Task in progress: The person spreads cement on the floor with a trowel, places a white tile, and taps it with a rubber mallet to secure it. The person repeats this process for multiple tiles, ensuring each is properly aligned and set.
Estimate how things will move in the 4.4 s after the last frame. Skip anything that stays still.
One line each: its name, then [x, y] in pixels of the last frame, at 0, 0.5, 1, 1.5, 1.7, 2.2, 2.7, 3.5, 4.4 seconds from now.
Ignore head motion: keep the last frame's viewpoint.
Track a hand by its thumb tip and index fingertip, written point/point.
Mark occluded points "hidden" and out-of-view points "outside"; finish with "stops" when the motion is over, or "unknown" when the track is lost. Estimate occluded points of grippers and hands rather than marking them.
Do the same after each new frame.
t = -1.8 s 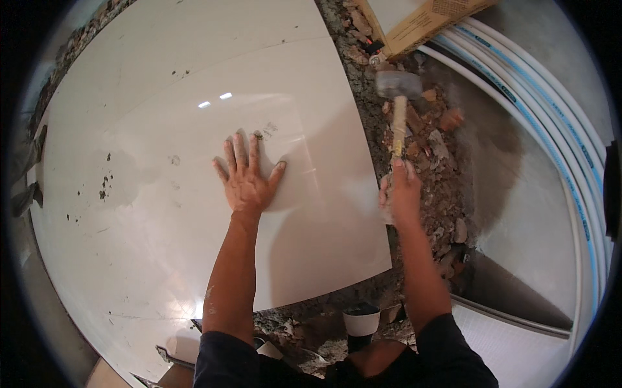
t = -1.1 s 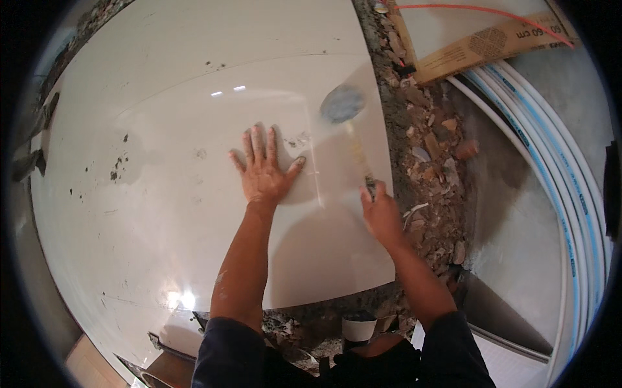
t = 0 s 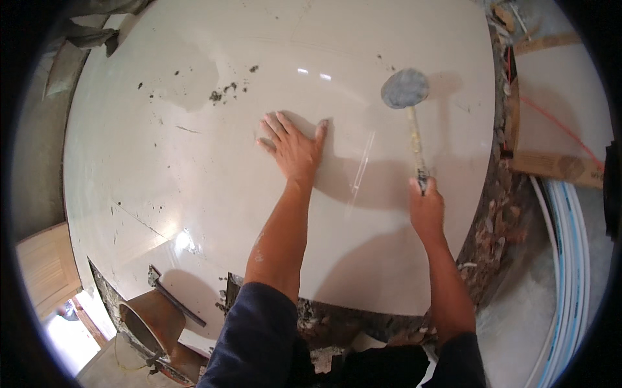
rubber mallet with wooden handle: [409, 103] [409, 111] [461, 224] [435, 277] [415, 229] [399, 202] [450, 191] [459, 153] [474, 190]
left hand: [325, 125]/[275, 114] [330, 125]/[275, 115] [322, 156]/[288, 121] [289, 186]/[262, 150] [289, 184]/[262, 150] [288, 187]/[262, 153] [365, 188]/[365, 149] unknown
right hand: [409, 183]/[418, 185] [407, 189]/[418, 192] [401, 282]/[400, 278] [361, 302]/[371, 297] [358, 289]/[371, 286] [371, 262]/[377, 263] [412, 248]/[419, 246] [419, 221]/[418, 227] [421, 239]/[413, 235]

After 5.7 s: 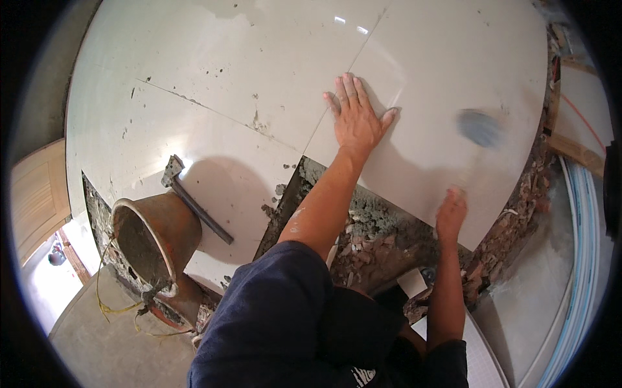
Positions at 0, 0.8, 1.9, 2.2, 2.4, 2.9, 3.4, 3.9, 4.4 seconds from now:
rubber mallet with wooden handle: [477, 139] [493, 194] [508, 208] [524, 208] [550, 233] [528, 227] [528, 105] [522, 131] [542, 72]
left hand: [394, 111]/[353, 78] [416, 153]/[419, 111] [471, 166]/[474, 120] [397, 132]/[348, 93] [443, 169]/[442, 119] unknown
right hand: [456, 187]/[452, 188] [465, 231]/[455, 234] [475, 235]/[471, 234] [492, 246]/[484, 240] [507, 258]/[504, 245] [484, 236]/[493, 232] [514, 155]/[514, 154] [504, 171]/[503, 178] [531, 93]/[522, 95]

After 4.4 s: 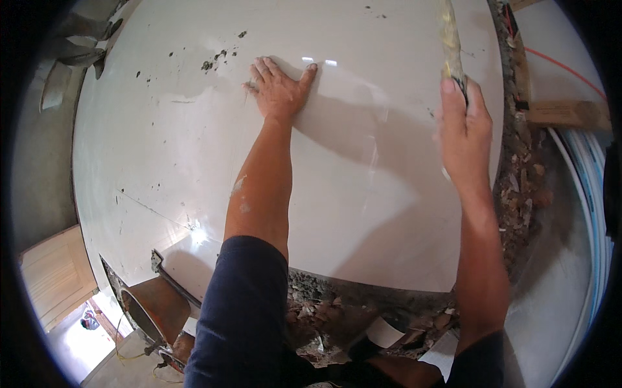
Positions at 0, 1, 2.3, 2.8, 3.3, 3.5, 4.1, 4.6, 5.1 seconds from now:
rubber mallet with wooden handle: [450, 39] [368, 74] [449, 244] [312, 321] [323, 312] [321, 321] [325, 323] stops
large white floor tile: [364, 141] [364, 141] [364, 141] [364, 141] [364, 141] [364, 141] [364, 141] [361, 155] [363, 152]
left hand: [315, 70]/[263, 59] [310, 72]/[260, 59] [249, 210]/[218, 193] [244, 236]/[225, 222] [243, 248]/[230, 240] [235, 240]/[230, 237] [219, 217]/[224, 220] [215, 208]/[221, 207] [213, 218]/[226, 222]
right hand: [438, 85]/[438, 92] [391, 130]/[407, 141] [430, 289]/[435, 284] [352, 336]/[362, 324] [364, 329]/[374, 315] [362, 335]/[372, 322] [443, 292]/[454, 283] [452, 258]/[449, 259] [456, 256]/[453, 261]

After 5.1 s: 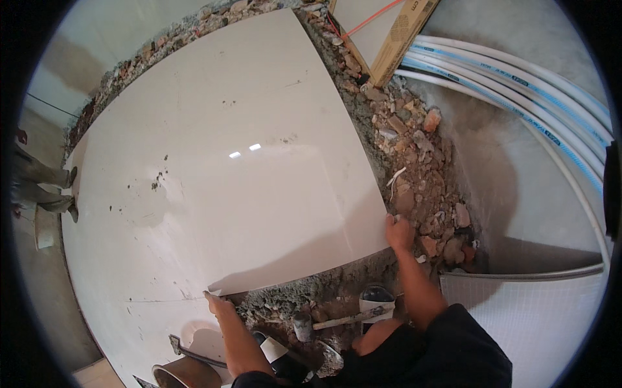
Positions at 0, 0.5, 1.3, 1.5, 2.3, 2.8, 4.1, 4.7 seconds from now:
large white floor tile: [277, 194] [285, 194] [294, 188] [286, 190] [487, 107] [473, 102] stops
left hand: [202, 290]/[214, 292] [192, 297]/[199, 292] [148, 329]/[164, 332] [149, 358]/[148, 342] unknown
right hand: [389, 216]/[395, 222] [383, 176]/[388, 181] [393, 164]/[391, 173] [397, 171]/[397, 176] [467, 222]/[463, 217] [464, 206]/[464, 205] [224, 334]/[225, 320] [267, 320]/[268, 304]

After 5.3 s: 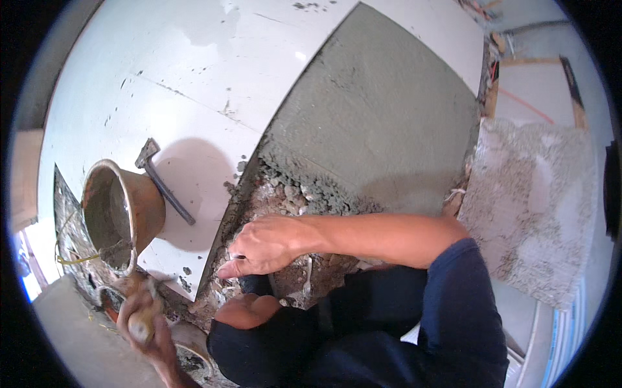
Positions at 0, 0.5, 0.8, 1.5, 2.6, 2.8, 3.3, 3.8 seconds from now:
pointed trowel with wooden handle: [139, 296] [379, 118] [365, 134] [110, 304] [297, 204] [382, 109] [358, 97] [361, 77]
left hand: [153, 313]/[129, 300] [361, 237]/[405, 216] [173, 259]/[146, 236] [166, 336]/[155, 339] [165, 326]/[148, 320] [192, 260]/[173, 240] [228, 109]/[207, 100] unknown
right hand: [224, 274]/[250, 255] [378, 192]/[359, 189] [392, 179]/[392, 179] [115, 298]/[109, 288] [338, 245]/[346, 215] [388, 145]/[399, 123] [393, 116]/[397, 104] [376, 91]/[381, 98]

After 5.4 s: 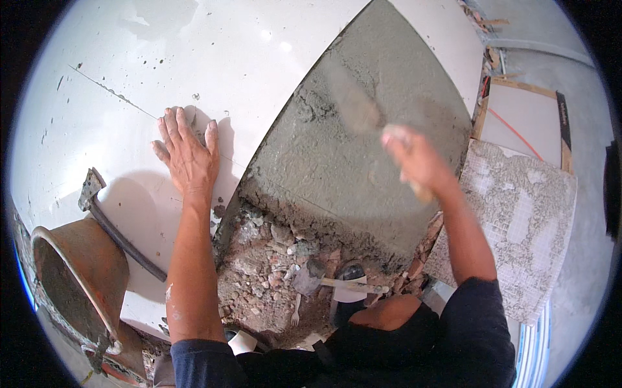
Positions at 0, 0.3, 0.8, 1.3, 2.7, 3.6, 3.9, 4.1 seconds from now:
pointed trowel with wooden handle: [360, 107] [349, 104] [355, 126] [342, 118] [364, 114] [113, 377] [114, 363] [120, 367]
right hand: [380, 135]/[384, 134] [375, 128]/[384, 135] [378, 152]/[377, 157] [359, 136]/[368, 140] [380, 147]/[385, 142] [124, 382]/[116, 374] [121, 363]/[120, 357] [128, 365]/[128, 354]

